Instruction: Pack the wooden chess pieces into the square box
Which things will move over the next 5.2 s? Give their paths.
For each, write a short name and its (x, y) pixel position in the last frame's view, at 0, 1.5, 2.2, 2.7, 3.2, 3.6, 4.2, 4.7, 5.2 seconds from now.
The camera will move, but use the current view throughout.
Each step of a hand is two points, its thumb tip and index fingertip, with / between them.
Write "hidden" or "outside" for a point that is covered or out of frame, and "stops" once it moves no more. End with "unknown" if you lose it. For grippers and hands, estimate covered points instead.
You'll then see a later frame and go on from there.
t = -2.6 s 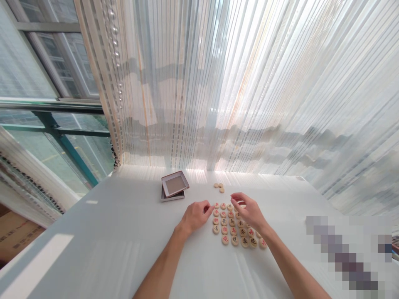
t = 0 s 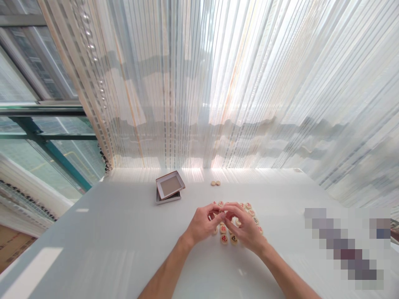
left hand: (226, 214)/(226, 213) (222, 210)/(224, 211) (223, 213)/(225, 209) (223, 214)/(224, 209) (225, 214)/(220, 215) (222, 210)/(223, 213) (217, 207)/(216, 204) (227, 218)/(226, 214) (223, 212)/(222, 213)

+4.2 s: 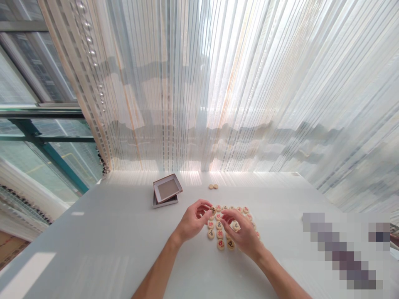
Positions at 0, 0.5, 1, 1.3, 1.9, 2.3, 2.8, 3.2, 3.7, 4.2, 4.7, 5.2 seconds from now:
round wooden chess piece with black character: (213, 211) (220, 219) (220, 215) (218, 214) (217, 217) (208, 231) (210, 246) stops
left hand: (213, 211)/(213, 208) (223, 223)/(222, 218) (220, 216)/(219, 217) (218, 214)/(221, 214) (220, 221)/(216, 219) (212, 232)/(211, 229) (210, 249)/(209, 243) (211, 245)/(207, 239) (212, 243)/(205, 241) (212, 241)/(205, 240) (211, 219)/(204, 225) (205, 215)/(202, 218)
right hand: (224, 221)/(221, 214) (224, 221)/(221, 217) (225, 220)/(220, 219) (225, 221)/(220, 218) (225, 221)/(221, 220) (226, 221)/(221, 219) (226, 220)/(221, 220) (225, 221)/(221, 221) (227, 220)/(222, 219) (227, 219)/(223, 217) (225, 200)/(223, 195) (212, 190)/(212, 182)

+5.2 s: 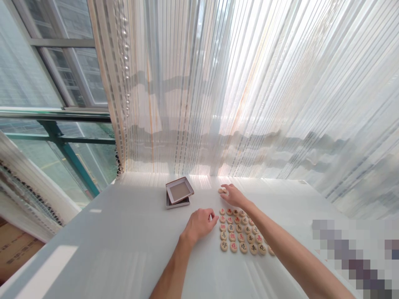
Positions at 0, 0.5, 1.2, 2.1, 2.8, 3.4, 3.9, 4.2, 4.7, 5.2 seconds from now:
round wooden chess piece with black character: (224, 191) (221, 195) (229, 213) (235, 217) stops
left hand: (217, 217)/(214, 221) (217, 218)/(215, 222) (224, 217)/(224, 220) (232, 222)/(233, 220) (235, 219)/(233, 218) stops
right hand: (222, 195)/(221, 187) (218, 199)/(217, 196) (234, 212)/(228, 212) (239, 220)/(229, 216) (239, 223)/(233, 215) (237, 224)/(235, 215) (237, 224)/(235, 219) (238, 225)/(235, 221) (237, 222)/(235, 221) (237, 224)/(232, 216)

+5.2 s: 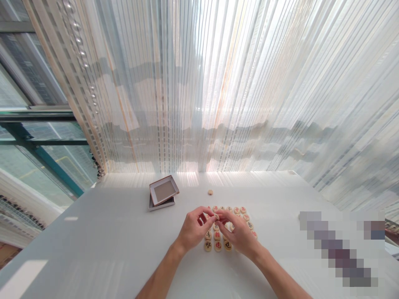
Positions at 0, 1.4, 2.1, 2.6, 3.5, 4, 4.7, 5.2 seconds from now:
round wooden chess piece with black character: (216, 217) (217, 219) (216, 217) (214, 218) (200, 221) (201, 226) stops
left hand: (215, 217)/(215, 217) (215, 217)/(215, 219) (216, 220)/(216, 219) (215, 220)/(214, 219) (201, 219)/(201, 220) (203, 222)/(201, 223) (202, 217)/(200, 218) (202, 221)/(198, 221)
right hand: (219, 223)/(214, 214) (218, 225)/(214, 219) (221, 220)/(214, 218) (221, 221)/(213, 218) (220, 222)/(215, 221) (220, 222)/(215, 222) (222, 219)/(216, 218) (215, 200)/(212, 199)

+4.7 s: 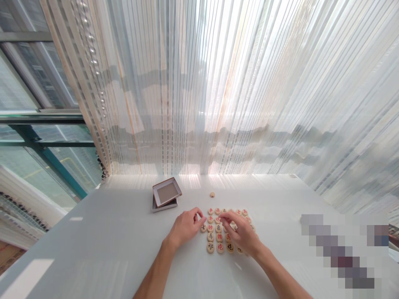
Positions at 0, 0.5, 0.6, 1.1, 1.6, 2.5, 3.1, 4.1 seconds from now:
round wooden chess piece with black character: (212, 194) (212, 194) (212, 194) (215, 193) (216, 205) (216, 217) stops
left hand: (204, 219)/(202, 220) (204, 223)/(201, 223) (204, 222)/(201, 222) (200, 214)/(200, 218) (209, 214)/(210, 216) (217, 218)/(215, 231) (218, 218)/(218, 219) (215, 219)/(217, 213)
right hand: (224, 221)/(219, 220) (218, 202)/(214, 201) (213, 195)/(212, 193) (211, 190)/(212, 185) (216, 206)/(213, 203) (222, 222)/(216, 221) (220, 223)/(217, 219) (220, 222)/(217, 214)

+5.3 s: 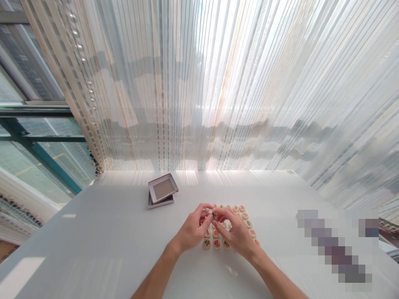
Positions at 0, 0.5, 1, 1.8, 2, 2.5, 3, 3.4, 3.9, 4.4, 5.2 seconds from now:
round wooden chess piece with black character: (213, 214) (214, 215) (216, 215) (214, 214) (214, 215) (214, 216) (215, 217) (216, 215) (216, 214) (243, 214) (258, 224)
left hand: (214, 216)/(216, 210) (216, 219)/(216, 213) (216, 222)/(218, 216) (215, 217)/(216, 212) (215, 217)/(214, 213) (215, 217)/(213, 219) (213, 214)/(216, 216) (214, 215)/(215, 212) (214, 216)/(216, 216) (199, 203)/(204, 210) (188, 199)/(196, 209)
right hand: (216, 222)/(212, 215) (218, 218)/(214, 212) (218, 217)/(218, 216) (217, 221)/(216, 216) (217, 223)/(215, 218) (216, 225)/(213, 220) (216, 223)/(214, 215) (218, 222)/(214, 213) (220, 215)/(218, 214) (244, 216)/(243, 212) (259, 220)/(255, 220)

